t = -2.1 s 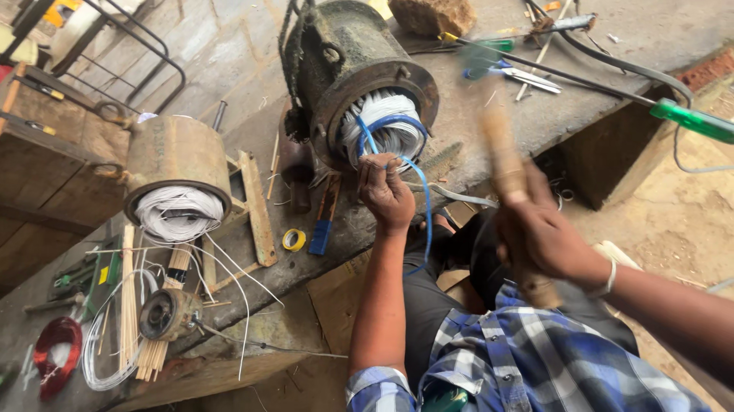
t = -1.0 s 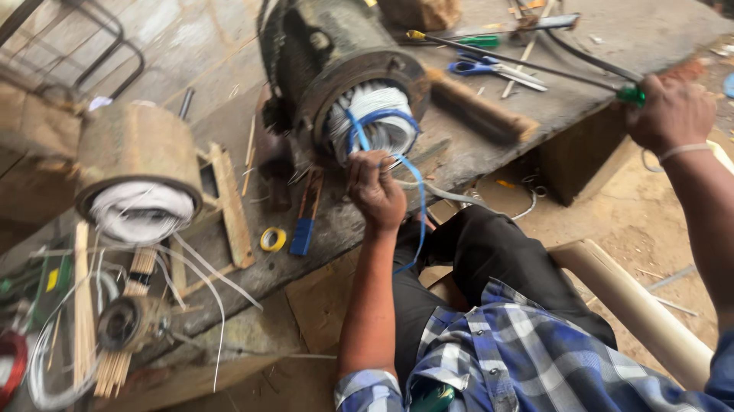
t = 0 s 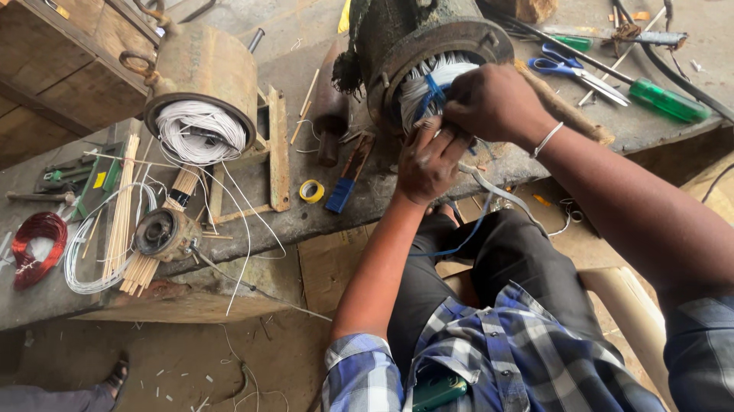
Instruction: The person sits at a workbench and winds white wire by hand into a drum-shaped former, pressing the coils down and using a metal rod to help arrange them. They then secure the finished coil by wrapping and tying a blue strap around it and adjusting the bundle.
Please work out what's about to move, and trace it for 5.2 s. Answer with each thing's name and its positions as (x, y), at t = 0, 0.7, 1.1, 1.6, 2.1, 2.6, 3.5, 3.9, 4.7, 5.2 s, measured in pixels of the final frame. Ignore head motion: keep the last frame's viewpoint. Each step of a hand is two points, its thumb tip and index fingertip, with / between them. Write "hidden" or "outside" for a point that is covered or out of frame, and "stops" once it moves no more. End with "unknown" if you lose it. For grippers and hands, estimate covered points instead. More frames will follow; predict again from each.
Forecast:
thin blue strap: (439, 103) (437, 193) (430, 177) (453, 193) (460, 130) (442, 199) (430, 100) (431, 104) (440, 95) (456, 192)
left hand: (458, 145)/(469, 126) (424, 58)/(423, 37) (411, 42)/(412, 33) (446, 146)/(450, 131) (445, 118)/(453, 112) (438, 112)/(428, 105) (419, 119)/(414, 94) (432, 107)/(426, 113) (431, 124)/(438, 99) (439, 113)/(436, 103)
right hand: (450, 106)/(454, 100) (475, 48)/(463, 74) (493, 73)/(478, 100) (442, 113)/(431, 111) (441, 119)/(433, 117) (435, 115)/(435, 111) (426, 98)/(425, 91) (425, 98)/(424, 85) (435, 119)/(431, 122) (438, 121)/(434, 125)

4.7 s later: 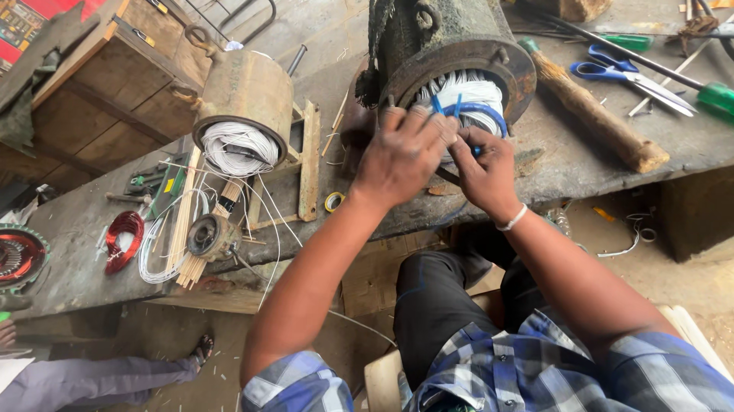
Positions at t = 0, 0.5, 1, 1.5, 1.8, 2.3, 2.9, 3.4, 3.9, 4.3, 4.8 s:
thin blue strap: (456, 112) (472, 212) (458, 219) (459, 215) (433, 130) (432, 125) (447, 133) (490, 211) (503, 199) (484, 192) (470, 168)
left hand: (442, 144)/(450, 118) (453, 132)/(450, 122) (431, 154)/(425, 138) (432, 165)/(437, 177) (413, 126)/(416, 130) (412, 106)/(415, 113) (424, 118)/(441, 119) (455, 120)/(465, 105) (462, 117)/(464, 98) (457, 137)/(448, 139) (433, 122)/(439, 136)
right hand: (453, 136)/(451, 137) (457, 138)/(454, 141) (441, 145)/(443, 141) (441, 147)/(442, 135) (443, 149)/(446, 131) (440, 165)/(437, 155) (455, 153)/(453, 147) (466, 133)/(468, 121) (486, 128)/(485, 123) (467, 94)/(478, 89) (446, 90)/(479, 72)

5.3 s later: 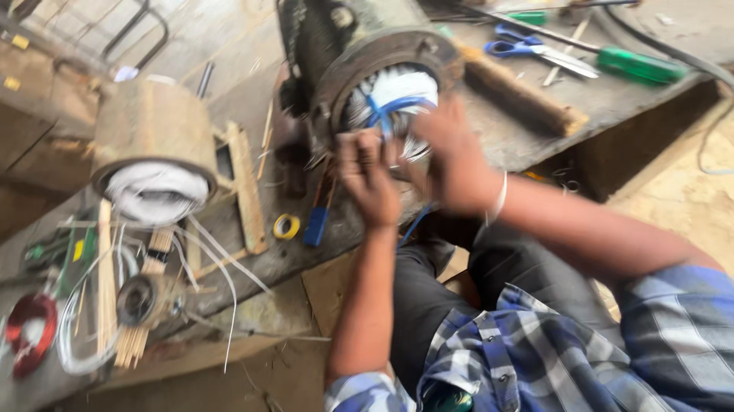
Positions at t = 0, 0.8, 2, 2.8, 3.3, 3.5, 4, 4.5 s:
blue-handled scissors: (537, 49) (530, 52) (468, 208) (432, 199) (408, 203) (397, 197) (368, 169) (550, 99)
thin blue strap: (388, 128) (344, 156) (344, 156) (374, 229) (361, 223) (361, 219) (353, 225) (389, 279)
left hand: (368, 128)/(382, 139) (440, 168)/(447, 140) (497, 178)/(483, 168) (383, 143)/(363, 109) (354, 123)/(348, 130) (356, 119)/(348, 127) (352, 123)/(349, 125) (366, 228)/(369, 223)
right hand: (403, 156)/(403, 132) (540, 67)/(559, 62) (484, 254)/(462, 227) (467, 223)/(429, 231) (449, 225)/(411, 233) (437, 216)/(398, 228) (408, 195)/(368, 212) (577, 141)/(577, 123)

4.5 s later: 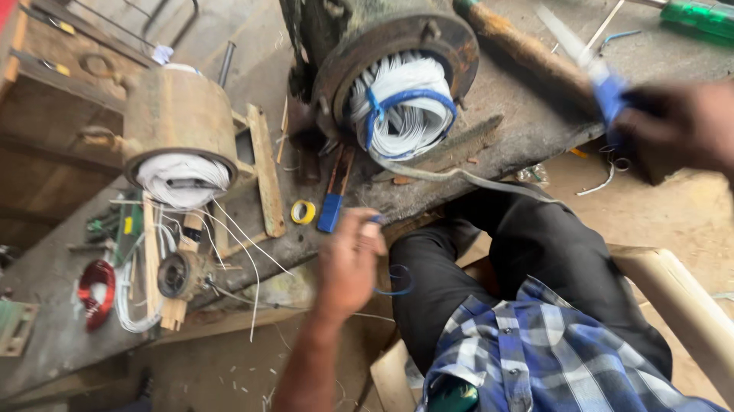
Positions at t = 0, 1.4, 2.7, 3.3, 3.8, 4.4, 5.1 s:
blue-handled scissors: (594, 71) (590, 43) stops
thin blue strap: (396, 272) (482, 250) (477, 231) (489, 234) (489, 236) (490, 171) (436, 162)
grey cable with blue-taped end: hidden (326, 182) (406, 168) (399, 173) (416, 166) (433, 166) (433, 155)
left hand: (373, 221)/(378, 215) (321, 196)/(316, 185) (412, 149)/(421, 140) (410, 155)/(412, 143) (424, 148)/(426, 141) (439, 158)/(434, 145) (432, 145)/(430, 135)
right hand: (623, 121)/(625, 98) (506, 218)/(512, 213) (486, 217)/(490, 222) (494, 221)/(499, 222) (493, 226)/(499, 229) (515, 170)/(515, 156) (467, 147)/(453, 133)

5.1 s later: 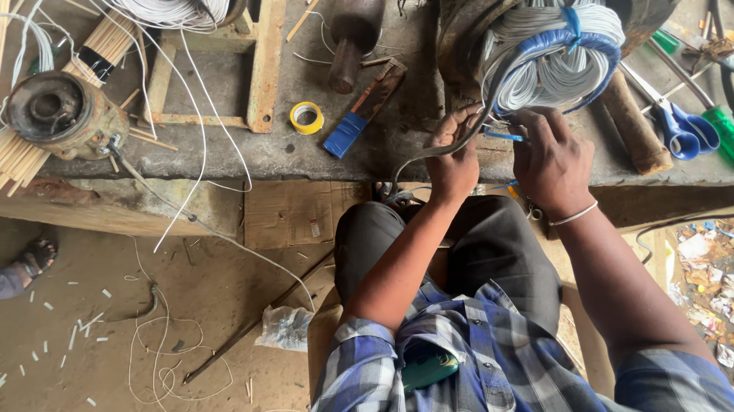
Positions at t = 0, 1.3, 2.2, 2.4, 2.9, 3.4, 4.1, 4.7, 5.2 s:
thin blue strap: (505, 137) (515, 143) (512, 141) (518, 135) (506, 135) (497, 139) (515, 148) (501, 144) (488, 144)
grey cable with blue-taped end: (473, 130) (476, 129) (473, 134) (471, 135) (473, 132) (469, 133) (492, 110) stops
left hand: (477, 119)/(480, 108) (482, 119)/(490, 111) (484, 119)/(487, 111) (485, 115)/(491, 108) (479, 120)/(485, 121) (472, 125)/(472, 117) (485, 137)/(479, 134) (464, 138)/(479, 109) (492, 127)/(482, 102)
right hand: (518, 139)/(518, 118) (517, 130)/(520, 121) (519, 126)/(524, 125) (516, 129)/(522, 121) (508, 130)/(513, 118) (499, 124)/(503, 120) (518, 119)/(519, 121) (504, 127)/(504, 121) (505, 135)/(505, 115)

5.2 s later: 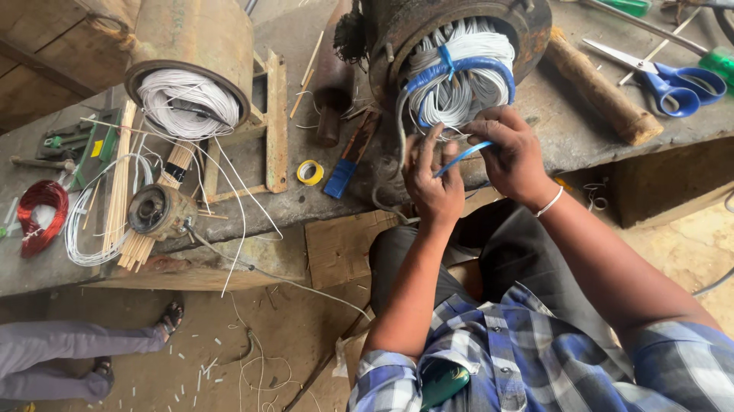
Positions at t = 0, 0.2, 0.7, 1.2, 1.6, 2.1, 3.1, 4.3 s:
thin blue strap: (463, 156) (469, 155) (460, 148) (443, 144) (442, 145) (443, 170) (427, 154) (437, 173)
left hand: (454, 142)/(440, 124) (457, 138)/(442, 120) (457, 137)/(434, 140) (437, 144)/(429, 136) (431, 142)/(431, 145) (427, 131)/(430, 156) (419, 140)/(403, 119) (412, 145)/(423, 132)
right hand: (478, 144)/(469, 128) (486, 141)/(477, 132) (475, 142)/(470, 127) (459, 142)/(463, 123) (465, 134)/(466, 126) (461, 158)/(449, 133) (457, 144)/(446, 120) (453, 157)/(449, 138)

